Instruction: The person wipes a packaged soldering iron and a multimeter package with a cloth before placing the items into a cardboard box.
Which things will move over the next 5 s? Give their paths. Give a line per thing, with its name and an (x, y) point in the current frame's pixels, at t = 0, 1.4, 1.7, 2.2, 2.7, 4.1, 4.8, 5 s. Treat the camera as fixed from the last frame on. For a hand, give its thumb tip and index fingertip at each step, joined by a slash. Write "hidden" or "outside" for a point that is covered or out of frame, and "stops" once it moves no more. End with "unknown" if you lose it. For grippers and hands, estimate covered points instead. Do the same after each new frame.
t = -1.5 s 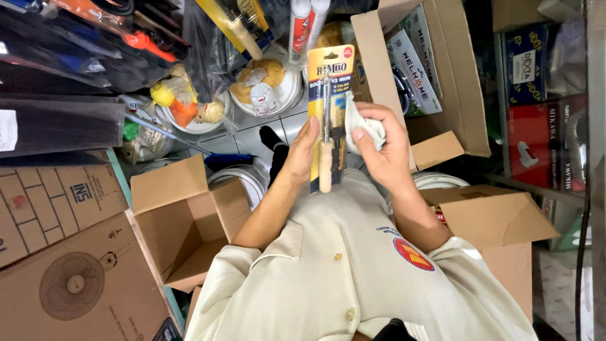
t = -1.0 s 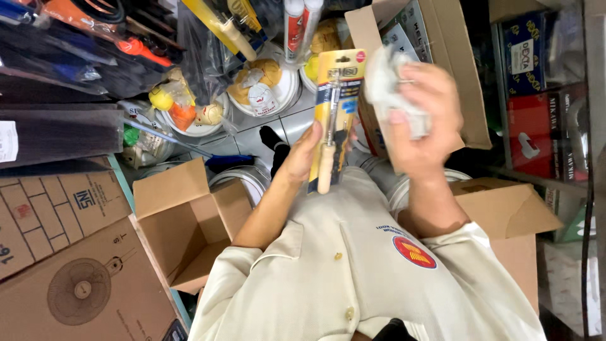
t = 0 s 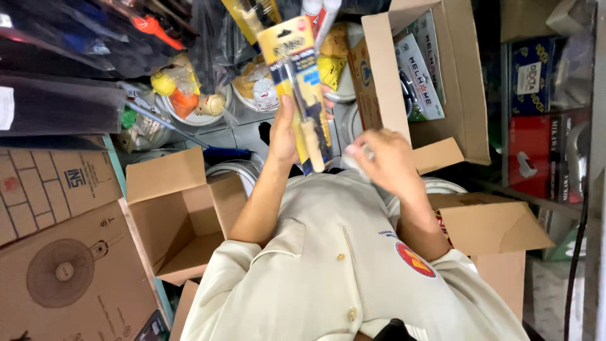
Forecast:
yellow Rambo soldering iron package: (301, 95) outside outside outside (238, 3) stops
crumpled white cloth: (356, 157) (285, 16) outside outside (281, 17) (338, 96) (535, 92) (533, 82)
left hand: (282, 98)/(316, 85) (260, 21)/outside (255, 3)/outside outside (273, 43)/outside (326, 71)/(337, 68) (468, 76)/(483, 73) (472, 69)/(495, 65)
right hand: (349, 150)/(357, 143) (265, 25)/outside (262, 5)/outside outside outside (339, 97)/(346, 98) (551, 73)/(557, 70) (540, 57)/(538, 62)

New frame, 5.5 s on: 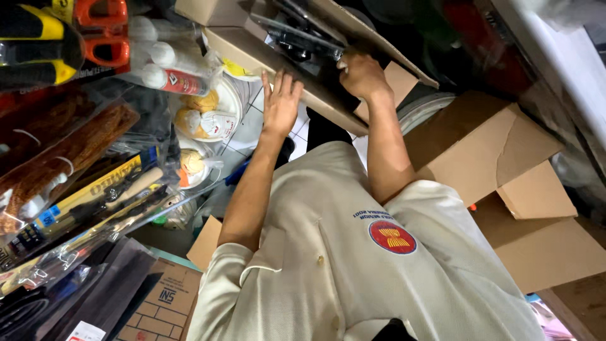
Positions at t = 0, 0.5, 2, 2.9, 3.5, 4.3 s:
yellow Rambo soldering iron package: hidden hidden hidden (357, 55) (305, 98) (189, 158)
crumpled white cloth: (342, 63) hidden hidden hidden (364, 173) (225, 217)
Melhome hose package: (298, 40) (314, 32) (314, 20) (322, 20) (301, 68) (234, 224)
left hand: (297, 92)/(299, 85) (308, 95)/(305, 79) (298, 50)/(300, 8) (307, 43)/(309, 10) (302, 106)/(342, 61) (167, 167)/(205, 139)
right hand: (346, 76)/(341, 67) (345, 75)/(348, 36) (321, 67)/(320, 52) (347, 76)/(347, 67) (346, 162)/(337, 132) (214, 216)/(211, 215)

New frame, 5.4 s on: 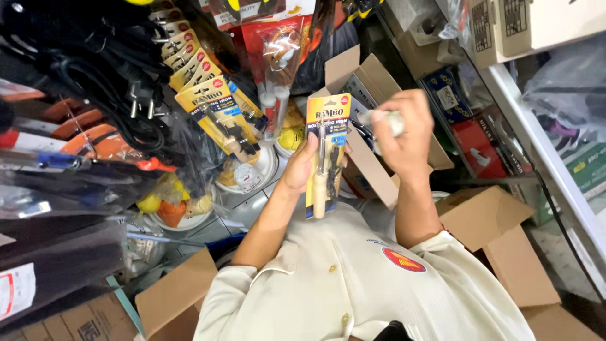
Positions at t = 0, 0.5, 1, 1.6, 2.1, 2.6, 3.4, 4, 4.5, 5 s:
yellow Rambo soldering iron package: (326, 153) (332, 166) (335, 165) (335, 162) (336, 171) (329, 164) (314, 148) (301, 140) (293, 137) (304, 138)
crumpled white cloth: (386, 128) (387, 119) (371, 119) (378, 124) (338, 137) (329, 180) (335, 179) (354, 164) (330, 163) (349, 158)
left hand: (311, 135)/(342, 133) (313, 144)/(349, 143) (320, 137)/(353, 142) (323, 133)/(355, 136) (316, 145)/(352, 150) (294, 143)/(337, 147) (309, 146)/(324, 135) (295, 154)/(315, 129) (280, 146)/(307, 125) (299, 146)/(316, 127)
right hand: (376, 112)/(381, 107) (379, 98)/(383, 98) (352, 111)/(353, 112) (381, 118)/(390, 103) (328, 137)/(339, 135) (310, 182)/(315, 173) (324, 178)/(326, 170) (342, 155)/(345, 149) (324, 168)/(322, 158) (340, 155)/(340, 146)

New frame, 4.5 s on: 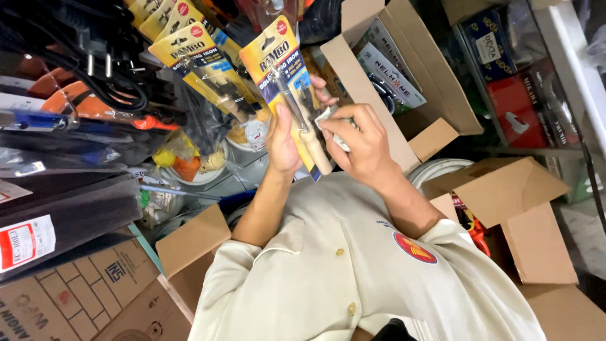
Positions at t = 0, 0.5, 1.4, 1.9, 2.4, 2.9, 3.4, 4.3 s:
yellow Rambo soldering iron package: (291, 97) (305, 97) (265, 86) (244, 97) (248, 100) (212, 101) (212, 100) (233, 112)
crumpled white cloth: (333, 128) (355, 123) (331, 164) (328, 134) (343, 133) (343, 140) (340, 165) (347, 164)
left hand: (274, 107)/(308, 82) (299, 107)/(320, 84) (266, 102)/(269, 70) (229, 124)/(264, 75) (222, 120)/(269, 78) (175, 123)/(207, 70) (170, 125)/(198, 74) (159, 118)/(127, 81)
right hand: (327, 133)/(323, 122) (345, 119)/(346, 108) (327, 167)/(321, 158) (322, 136)/(322, 128) (325, 127)/(326, 123) (329, 131)/(331, 124) (326, 143)/(328, 147) (334, 139)/(331, 141)

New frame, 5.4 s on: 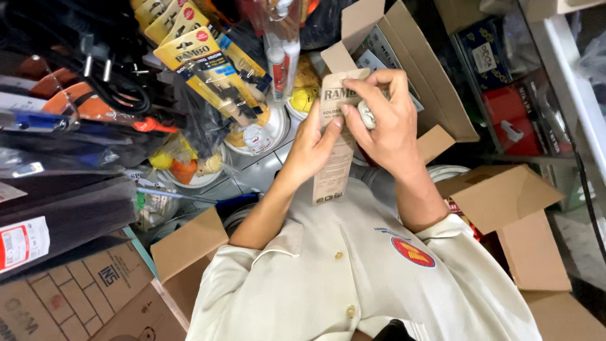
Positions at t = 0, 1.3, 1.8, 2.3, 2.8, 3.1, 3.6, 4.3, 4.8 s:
yellow Rambo soldering iron package: (338, 137) (336, 139) (339, 142) (324, 111) (318, 132) (273, 134) (232, 86) (214, 68) (196, 53)
crumpled white cloth: (365, 114) (425, 71) (379, 106) (355, 145) (320, 147) (304, 148) (259, 116) (233, 102) (180, 80)
left hand: (339, 120)/(339, 101) (332, 115)/(340, 96) (330, 84)/(332, 94) (283, 87)/(289, 102) (272, 146)/(255, 116) (252, 140)/(243, 124) (193, 79)/(187, 69) (204, 99)/(148, 81) (182, 88)/(133, 67)
right hand: (345, 107)/(347, 80) (421, 44)/(420, 44) (365, 78)/(367, 91) (326, 163)/(351, 101) (322, 186)/(300, 141) (297, 168)/(278, 155) (240, 128)/(239, 114) (217, 113)/(216, 93) (167, 81)/(137, 36)

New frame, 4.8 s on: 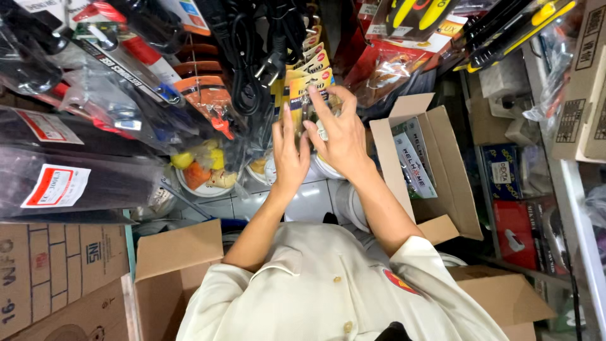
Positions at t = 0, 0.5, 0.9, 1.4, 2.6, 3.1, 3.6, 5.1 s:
crumpled white cloth: (322, 130) (320, 121) (333, 142) (365, 172) (395, 248) outside outside outside
left hand: (305, 132)/(284, 104) (303, 119)/(284, 90) (305, 139)/(281, 116) (371, 174)/(366, 145) (402, 258)/(395, 228) outside outside outside
right hand: (308, 125)/(314, 90) (307, 115)/(313, 79) (319, 135)/(327, 107) (383, 194)/(375, 154) (402, 248)/(389, 220) outside/(358, 332) outside outside

